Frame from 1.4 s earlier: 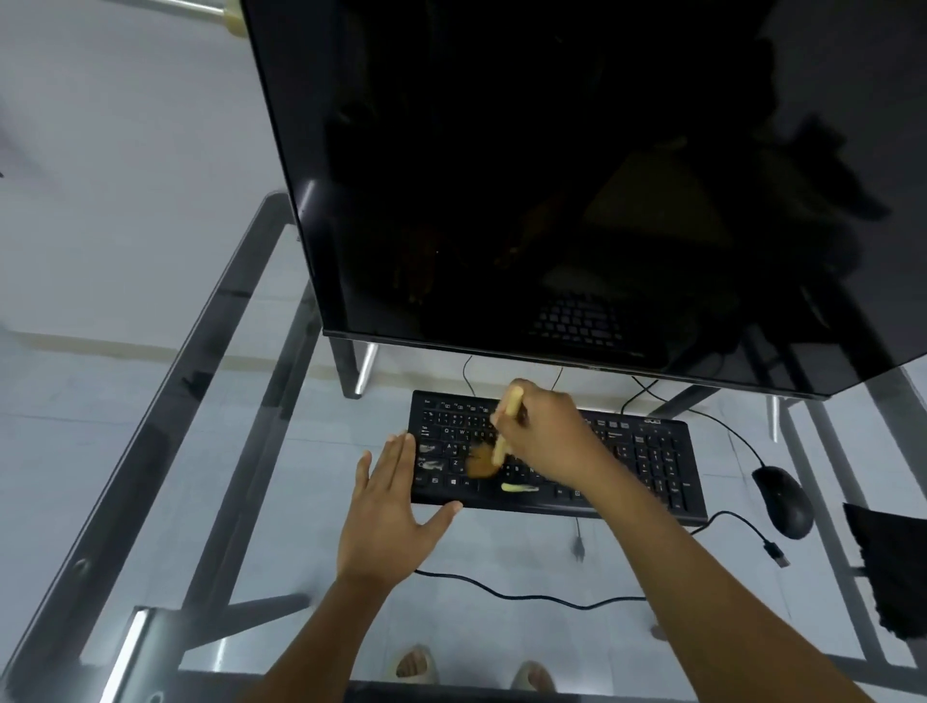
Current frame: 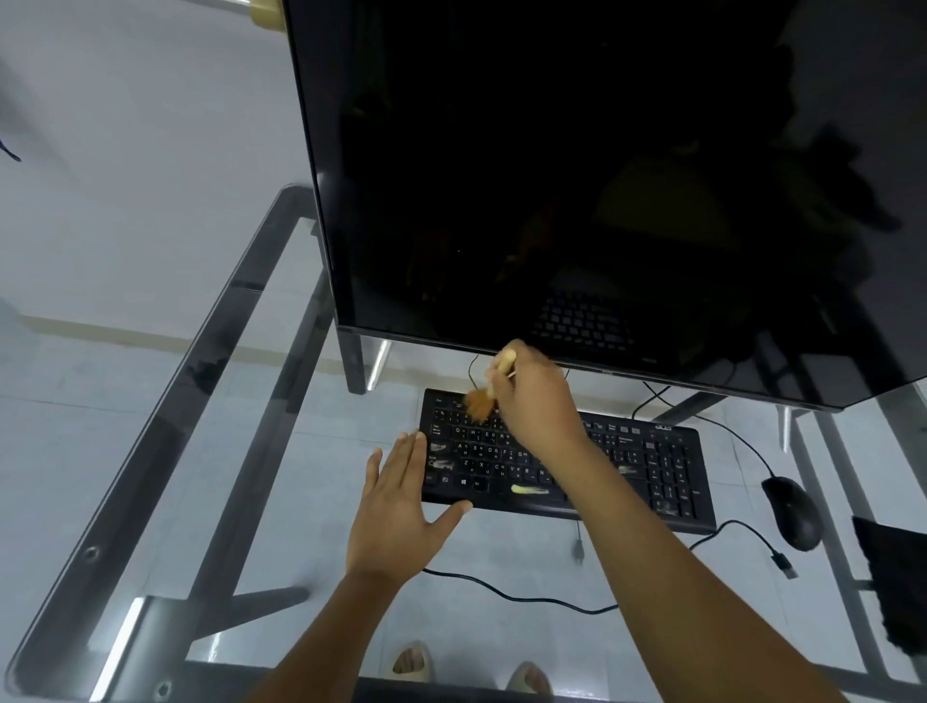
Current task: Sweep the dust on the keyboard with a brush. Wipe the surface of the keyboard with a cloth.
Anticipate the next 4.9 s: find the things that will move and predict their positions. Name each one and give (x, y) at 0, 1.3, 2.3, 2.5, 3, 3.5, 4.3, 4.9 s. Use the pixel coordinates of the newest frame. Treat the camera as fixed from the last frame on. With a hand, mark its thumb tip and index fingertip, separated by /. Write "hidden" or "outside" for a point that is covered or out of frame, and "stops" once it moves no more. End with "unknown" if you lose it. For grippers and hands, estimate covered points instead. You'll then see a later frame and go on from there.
yellow-handled dusting brush: (495, 381) (558, 417) (632, 438) (620, 459) (687, 443) (728, 472) (749, 499) (852, 551)
left hand: (468, 496)/(422, 433) (471, 500)/(423, 432) (592, 502)/(555, 412) (599, 501)/(566, 410) (613, 481)/(571, 414) (654, 509)/(610, 424) (690, 506)/(656, 424) (876, 532)/(849, 467)
right hand: (496, 365)/(497, 371) (557, 400)/(555, 409) (639, 418)/(638, 423) (632, 423)/(633, 431) (718, 419)/(712, 425) (751, 441)/(752, 450) (773, 515)/(769, 517) (877, 566)/(875, 564)

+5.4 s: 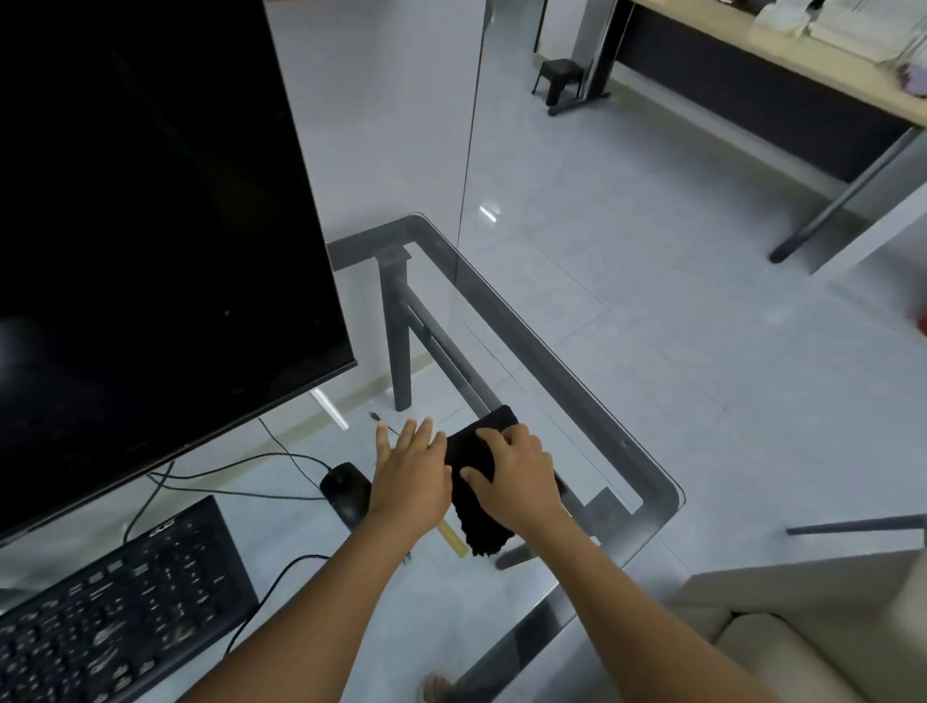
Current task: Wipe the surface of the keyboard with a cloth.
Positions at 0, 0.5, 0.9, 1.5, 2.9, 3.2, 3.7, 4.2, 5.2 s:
black cleaning cloth: (485, 475) (492, 467) (286, 497) (32, 669) outside outside outside outside outside
left hand: (448, 455)/(441, 420) (430, 464)/(427, 426) (187, 562)/(173, 513) outside outside outside outside outside outside
right hand: (465, 462)/(483, 427) (482, 465)/(482, 457) (288, 482)/(272, 462) (14, 682)/(26, 640) outside outside outside outside outside

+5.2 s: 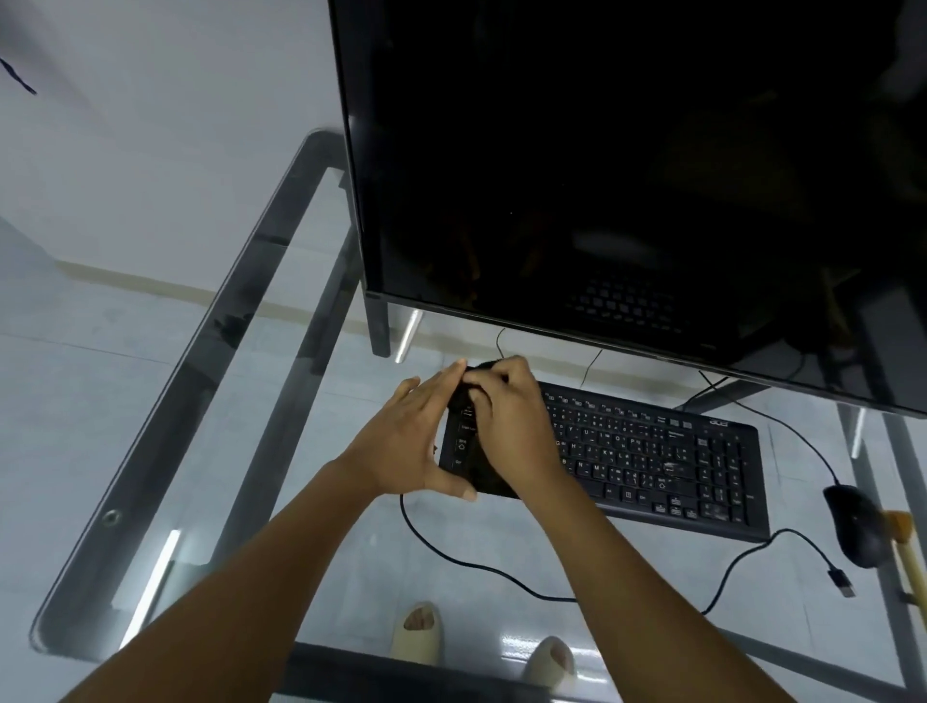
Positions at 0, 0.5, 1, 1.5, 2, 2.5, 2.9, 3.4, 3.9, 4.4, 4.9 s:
black cleaning cloth: (478, 406) (564, 484) (543, 424) (521, 418) (542, 419) (509, 410) (503, 455) (510, 465) (481, 473) (562, 423) (696, 508)
left hand: (483, 490)/(461, 357) (482, 495)/(462, 360) (482, 495)/(463, 358) (481, 495)/(464, 356) (482, 499)/(463, 358) (480, 499)/(461, 356) (474, 500)/(469, 365) (477, 505)/(472, 367) (474, 498)/(469, 367) (474, 502)/(467, 360) (596, 462)/(582, 392)
right hand: (473, 395)/(462, 383) (538, 507)/(529, 469) (495, 409)/(490, 384) (519, 390)/(507, 374) (535, 395)/(528, 378) (447, 397)/(448, 399) (452, 467)/(442, 448) (466, 494)/(454, 466) (464, 450)/(462, 429) (580, 391)/(571, 367) (736, 506)/(738, 474)

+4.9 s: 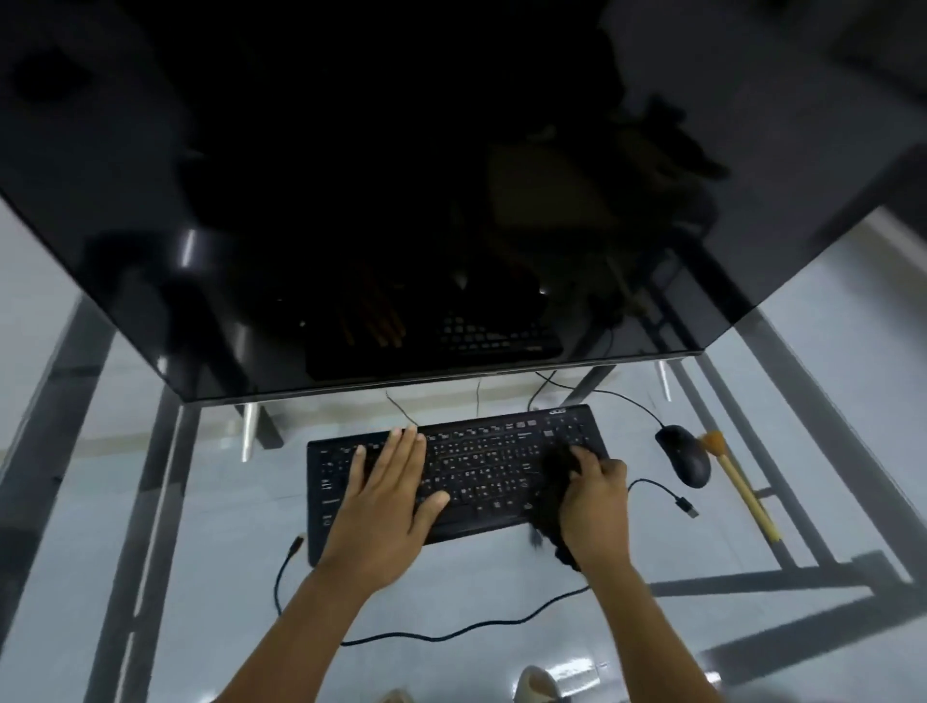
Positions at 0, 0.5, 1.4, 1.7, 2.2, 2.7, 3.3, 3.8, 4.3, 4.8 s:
black cleaning cloth: (558, 493) (594, 483) (528, 445) (573, 435) (562, 496) (523, 525) (610, 486) (575, 450) (516, 432) (535, 485)
left hand: (442, 490)/(421, 430) (483, 484)/(466, 441) (487, 490)/(462, 436) (489, 491)/(462, 433) (467, 469)/(451, 430) stops
right hand: (584, 479)/(580, 450) (587, 495)/(591, 464) (487, 439)/(480, 437) (572, 429)/(562, 405) (524, 511)/(523, 469) (486, 570)/(473, 526) (622, 488)/(610, 460) (564, 437)/(579, 410) (513, 448)/(495, 412) (548, 490)/(535, 451)

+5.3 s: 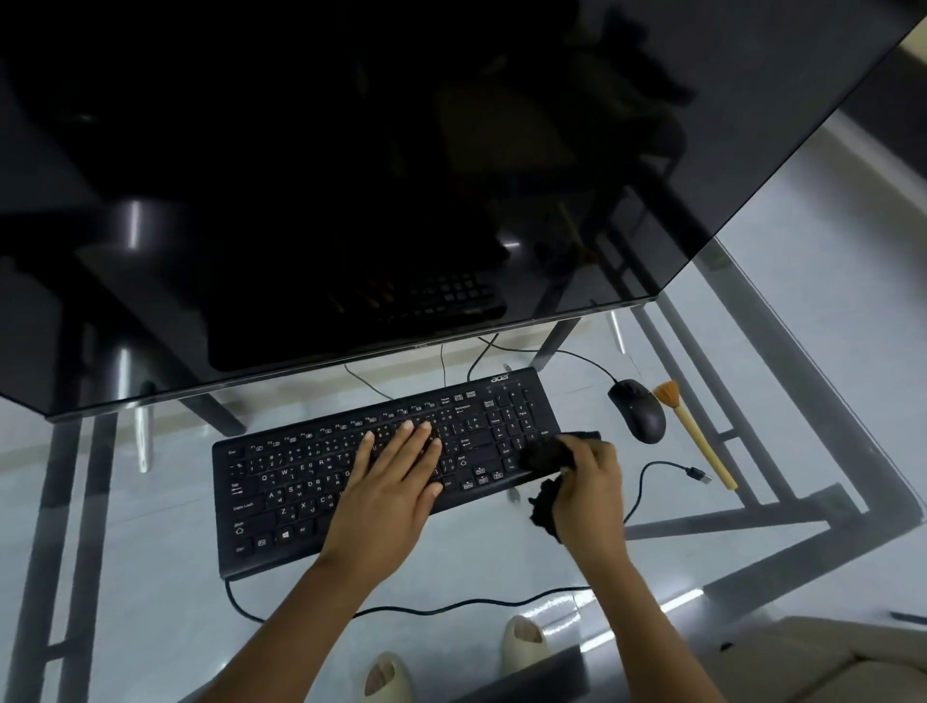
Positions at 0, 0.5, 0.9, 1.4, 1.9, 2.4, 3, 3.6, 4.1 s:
black cleaning cloth: (552, 471) (511, 439) (502, 401) (525, 440) (433, 507) (437, 511) (426, 418) (290, 444) (261, 530)
left hand: (433, 482)/(432, 445) (434, 482)/(433, 443) (435, 483)/(435, 441) (399, 501)/(352, 433) (386, 516)/(354, 440) (379, 528)/(351, 437) (315, 534)/(258, 462) (291, 548)/(190, 454) (238, 607)/(193, 486)
right hand: (569, 481)/(556, 440) (506, 443)/(494, 409) (508, 404)/(493, 367) (534, 459)/(506, 424) (429, 537)/(385, 518) (455, 520)/(418, 490) (427, 444)/(403, 398) (324, 461)/(272, 431) (275, 576)/(207, 580)

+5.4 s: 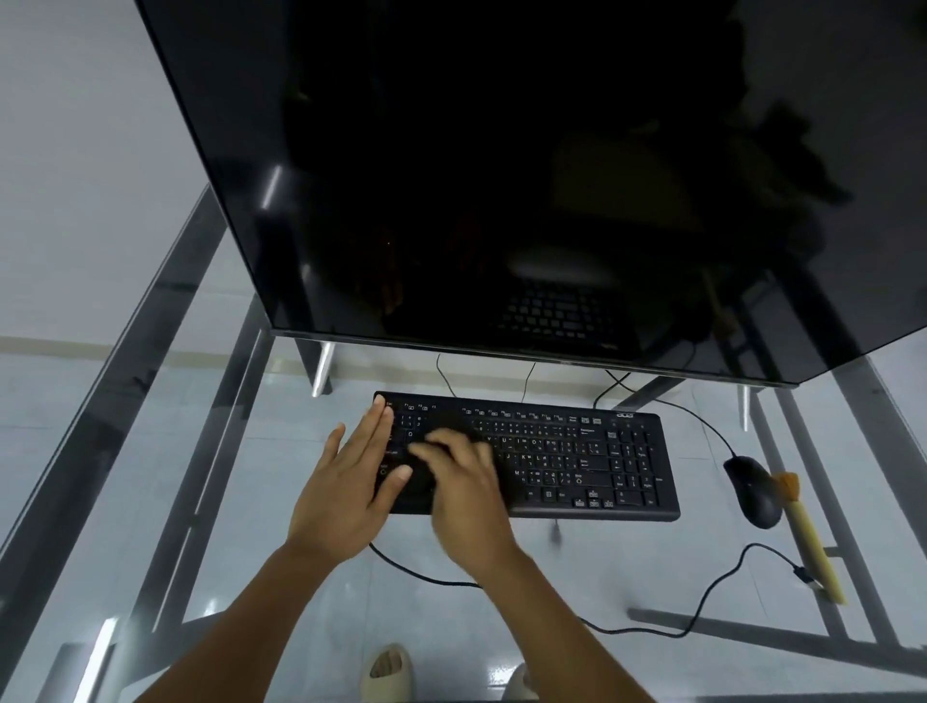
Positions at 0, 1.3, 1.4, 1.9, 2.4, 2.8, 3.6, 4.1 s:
black cleaning cloth: (452, 461) (480, 403) (470, 413) (422, 484) (529, 495) (538, 471) (630, 438) (590, 492)
left hand: (402, 459)/(388, 404) (438, 502)/(379, 393) (436, 505)/(379, 394) (425, 510)/(381, 399) (430, 510)/(383, 399) (505, 445)/(503, 400) (517, 459)/(506, 415) (518, 458)/(506, 414)
right hand: (453, 480)/(418, 441) (475, 412)/(469, 385) (449, 425)/(444, 395) (405, 513)/(379, 485) (531, 522)/(502, 480) (517, 466)/(509, 442) (614, 454)/(608, 411) (608, 503)/(591, 454)

